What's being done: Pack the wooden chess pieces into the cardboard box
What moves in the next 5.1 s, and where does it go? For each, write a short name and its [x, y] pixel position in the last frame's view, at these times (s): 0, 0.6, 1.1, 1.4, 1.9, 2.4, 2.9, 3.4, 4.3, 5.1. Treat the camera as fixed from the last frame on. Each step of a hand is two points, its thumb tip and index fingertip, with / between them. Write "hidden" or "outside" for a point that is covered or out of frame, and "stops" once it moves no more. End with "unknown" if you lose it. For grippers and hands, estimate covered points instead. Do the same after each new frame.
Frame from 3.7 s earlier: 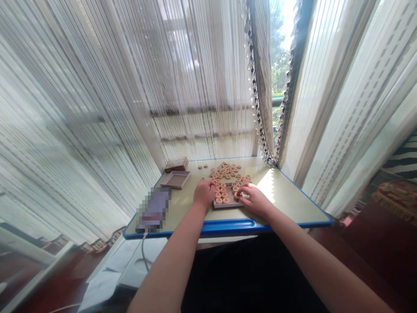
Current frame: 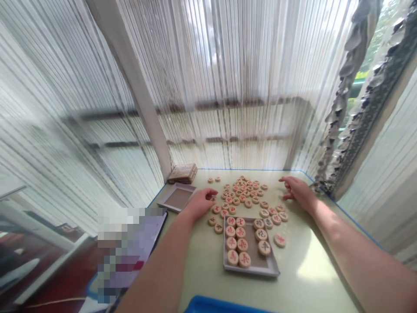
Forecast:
round wooden chess piece with black character: hidden [216, 192] [229, 195] [237, 199] [244, 232] [266, 266] [265, 262] [263, 262] [267, 267] hidden
left hand: [212, 204]/[218, 194] [220, 196]/[220, 189] [234, 201]/[231, 191] [241, 208]/[235, 193] [245, 245]/[243, 221] [217, 228]/[219, 216] [227, 233]/[231, 225] [224, 231]/[230, 229] stops

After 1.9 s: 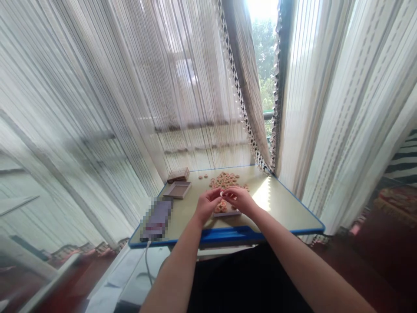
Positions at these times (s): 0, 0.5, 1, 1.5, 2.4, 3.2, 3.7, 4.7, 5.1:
round wooden chess piece with black character: [222, 194] [235, 210] [235, 210] [234, 210] [237, 212] hidden hidden [236, 209] [236, 209]
left hand: [222, 199]/[221, 189] [207, 199]/[208, 193] [213, 200]/[216, 196] [212, 200]/[215, 199] [212, 200]/[215, 199] [212, 200]/[214, 200] [211, 200]/[214, 200] [203, 165]/[205, 162] [213, 179]/[215, 179]
right hand: [225, 197]/[223, 196] [234, 211]/[231, 209] [232, 209]/[230, 208] [233, 210]/[230, 212] [238, 212]/[233, 213] [240, 209]/[236, 212] [241, 208]/[236, 208] [241, 209]/[238, 203] [239, 207]/[238, 203]

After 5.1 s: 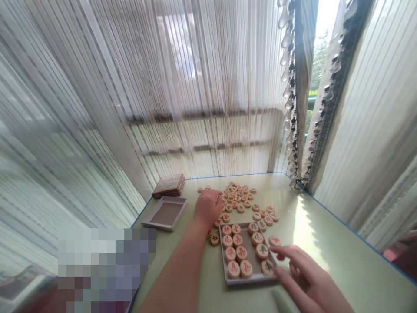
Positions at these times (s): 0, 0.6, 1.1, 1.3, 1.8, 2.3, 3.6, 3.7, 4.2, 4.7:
round wooden chess piece with black horse character: hidden hidden hidden hidden hidden [244, 197] [273, 263] [271, 263] [273, 272] [275, 272]
left hand: [221, 197]/[223, 196] [226, 196]/[228, 193] [225, 196]/[226, 196] [225, 197]/[226, 196] [228, 197]/[228, 198] [233, 200]/[234, 199] [264, 268]/[264, 260] [268, 276]/[267, 265] [273, 282]/[274, 274] [275, 281]/[272, 271]
right hand: [279, 270]/[270, 254] [242, 195]/[239, 196] [241, 201]/[241, 202] [242, 200]/[240, 201] [241, 200]/[240, 198] [242, 200]/[242, 198] [279, 275]/[270, 262] [278, 274]/[269, 261] [276, 273]/[270, 264] [277, 275]/[272, 268]

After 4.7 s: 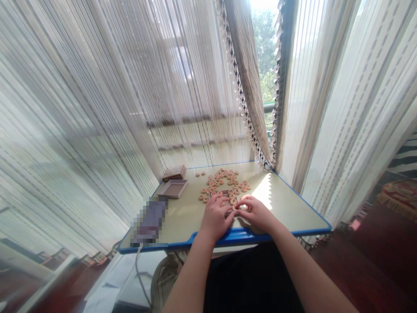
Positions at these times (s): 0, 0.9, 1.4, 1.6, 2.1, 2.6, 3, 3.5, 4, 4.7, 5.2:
left hand: [234, 212]/[234, 210] [234, 208]/[234, 203] [212, 202]/[217, 197] [210, 204]/[215, 198] [207, 201]/[211, 194] [194, 170]/[199, 167] [201, 178]/[206, 176] [207, 181]/[211, 178] [204, 180]/[208, 177] [212, 174]/[210, 173] [213, 174]/[214, 174]
right hand: [237, 211]/[236, 209] [239, 208]/[235, 203] [241, 207]/[236, 203] [241, 207]/[237, 203] [241, 207]/[236, 203] [229, 178]/[223, 178] [222, 177]/[219, 177] [219, 178]/[216, 178] [220, 178]/[217, 180] [215, 178]/[212, 175] [217, 180]/[216, 177]

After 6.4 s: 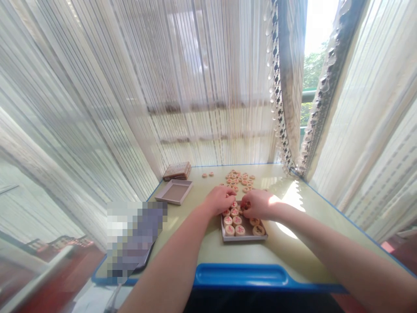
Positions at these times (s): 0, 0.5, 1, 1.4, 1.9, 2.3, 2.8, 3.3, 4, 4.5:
left hand: [232, 198]/[237, 197] [232, 196]/[237, 197] [232, 195]/[235, 198] [231, 192]/[231, 198] [230, 192]/[228, 197] [228, 192]/[228, 197] [228, 192]/[228, 196] [229, 192]/[229, 197] [215, 190]/[222, 184] [208, 189]/[215, 183]
right hand: [246, 212]/[243, 210] [246, 211]/[241, 207] [244, 209]/[242, 206] [244, 208]/[241, 206] [243, 207]/[242, 205] [249, 192]/[247, 193] [242, 205]/[242, 205] [244, 208]/[242, 207] [255, 187]/[252, 186] [261, 185]/[256, 184]

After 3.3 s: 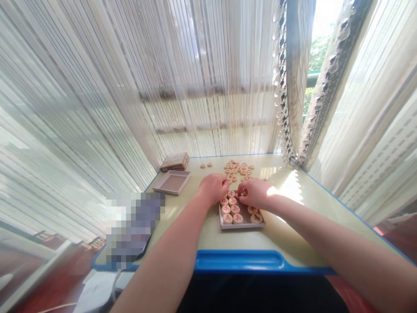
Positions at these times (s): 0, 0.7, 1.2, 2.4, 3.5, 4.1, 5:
round wooden chess piece with black character: hidden hidden hidden [243, 179] [237, 190] [238, 194] [239, 195]
left hand: [226, 183]/[226, 188] [213, 180]/[220, 175] [206, 179]/[213, 173] [230, 180]/[229, 172] [230, 187]/[238, 188] [234, 189]/[240, 196] [219, 179]/[227, 181]
right hand: [241, 197]/[240, 197] [253, 177]/[250, 176] [260, 175]/[254, 174] [244, 182]/[240, 177] [243, 194]/[241, 192] [242, 195]/[241, 195] [253, 179]/[243, 173]

